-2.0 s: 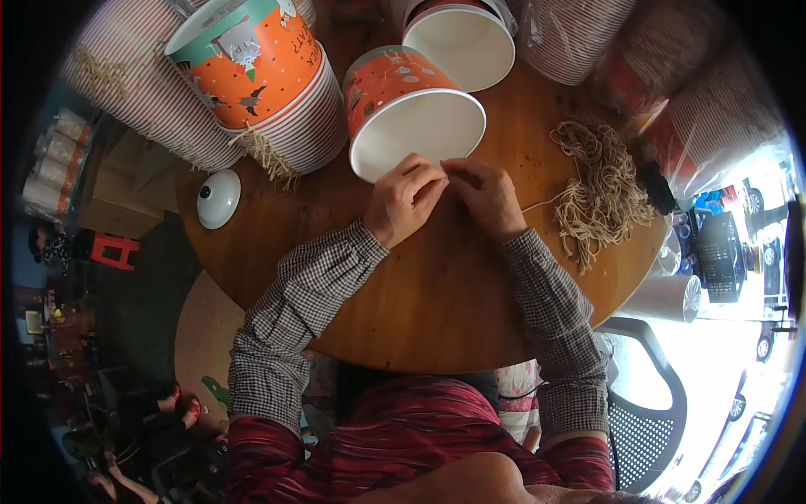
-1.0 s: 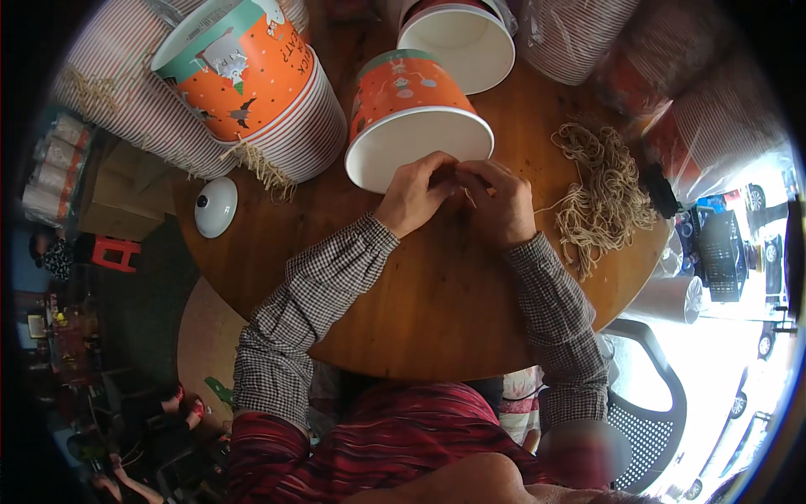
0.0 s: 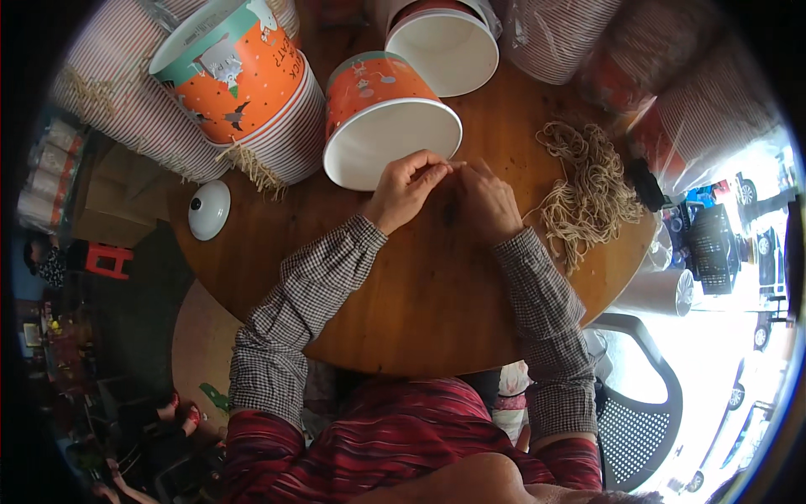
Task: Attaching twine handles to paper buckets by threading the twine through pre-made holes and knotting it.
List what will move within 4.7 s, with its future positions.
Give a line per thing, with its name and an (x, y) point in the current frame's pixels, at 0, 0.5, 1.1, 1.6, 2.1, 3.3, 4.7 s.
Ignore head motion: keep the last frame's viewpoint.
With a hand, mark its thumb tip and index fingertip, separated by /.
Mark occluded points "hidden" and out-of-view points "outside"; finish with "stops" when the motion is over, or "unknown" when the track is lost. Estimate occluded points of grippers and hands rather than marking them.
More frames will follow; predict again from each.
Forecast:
strand of beige twine: (458, 165) (446, 171) (457, 178) (450, 174) (451, 173) (461, 180) (449, 179)
left hand: (446, 164)/(449, 165) (440, 167)/(440, 163) (450, 185)/(452, 183) (443, 172)/(449, 177) (446, 170)/(448, 178) (451, 184)/(456, 190) (440, 174)/(439, 175)

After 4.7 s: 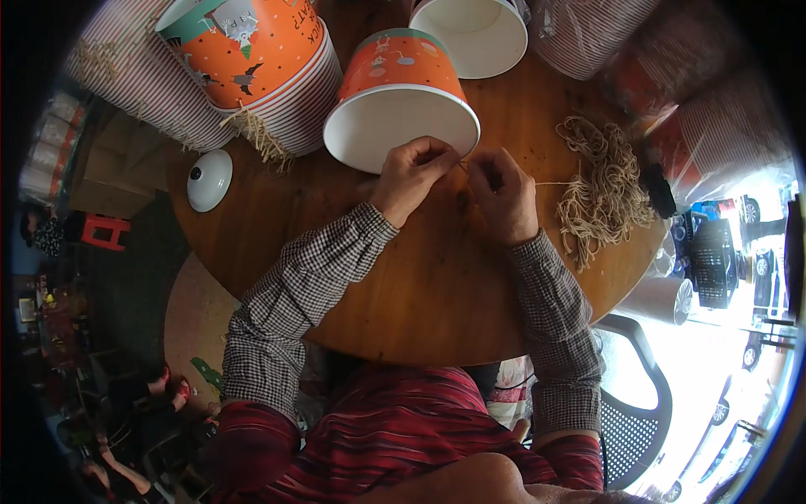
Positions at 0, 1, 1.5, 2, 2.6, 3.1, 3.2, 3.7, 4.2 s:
left hand: (457, 156)/(456, 157) (464, 164)/(463, 165) (455, 158)/(463, 163) (456, 155)/(463, 158) (458, 159)/(464, 160) (456, 160)/(460, 158) (454, 159)/(458, 155) (452, 166)/(462, 160) (453, 173)/(450, 164)

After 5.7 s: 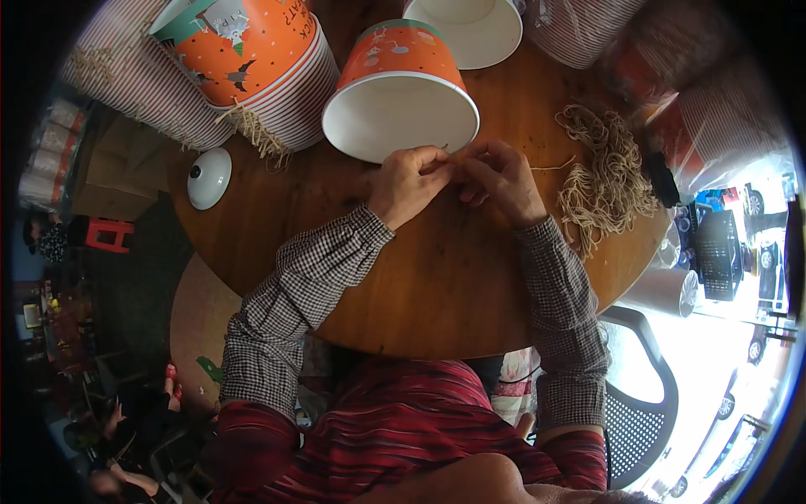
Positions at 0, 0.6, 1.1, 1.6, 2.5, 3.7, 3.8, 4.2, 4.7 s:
orange printed paper bucket: (401, 91) (405, 90) (409, 92) (399, 95) (442, 98) (499, 117) (494, 108) (395, 82) (394, 82)
strand of beige twine: (458, 159) (459, 163) (489, 156) (481, 171) (481, 189) (439, 205) (438, 205) (453, 188) (450, 205)
left hand: (452, 167)/(451, 163) (457, 170)/(451, 168) (445, 155)/(441, 150) (457, 178)/(472, 176) (450, 174)/(459, 175) (392, 136)/(403, 141) (393, 140)/(403, 143) (390, 152)/(403, 157) (410, 152)/(416, 149)
right hand: (468, 159)/(466, 160) (475, 158)/(470, 159) (477, 155)/(475, 157) (470, 164)/(470, 162) (459, 203)/(461, 200) (451, 230)/(444, 230) (450, 229)/(442, 227) (475, 186)/(467, 133) (461, 187)/(457, 168)

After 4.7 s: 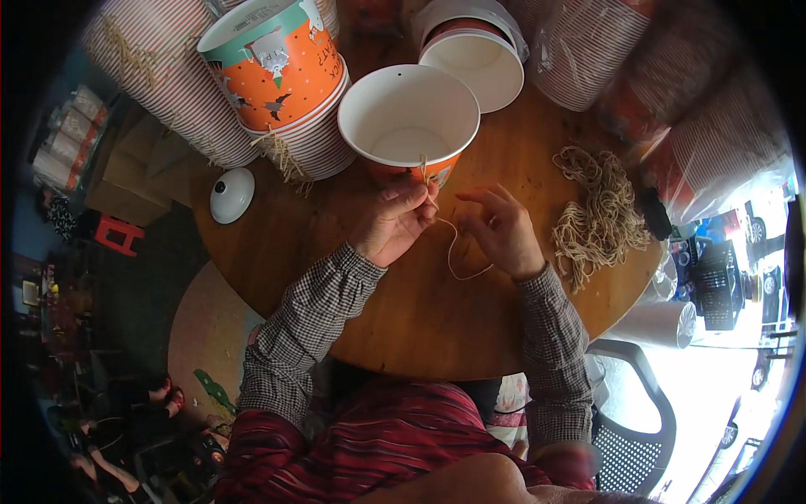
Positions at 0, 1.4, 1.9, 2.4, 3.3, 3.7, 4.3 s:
orange printed paper bucket: (409, 125) (410, 127) (405, 126) (424, 128) (429, 130) (480, 137) (451, 154)
strand of beige twine: (453, 237) (436, 234) (429, 241) (436, 245) (426, 260) (408, 264) (411, 214)
left hand: (420, 188)/(426, 185) (430, 180)/(433, 183) (418, 169)/(425, 170) (429, 180)/(435, 183) (421, 178)/(425, 183) (425, 179)/(431, 195) (332, 140)/(359, 126)
right hand: (464, 222)/(461, 205) (438, 241)/(441, 234) (435, 254)/(442, 256) (443, 247)/(447, 241) (436, 266)/(439, 263) (428, 288)/(415, 266) (455, 266)/(443, 254)

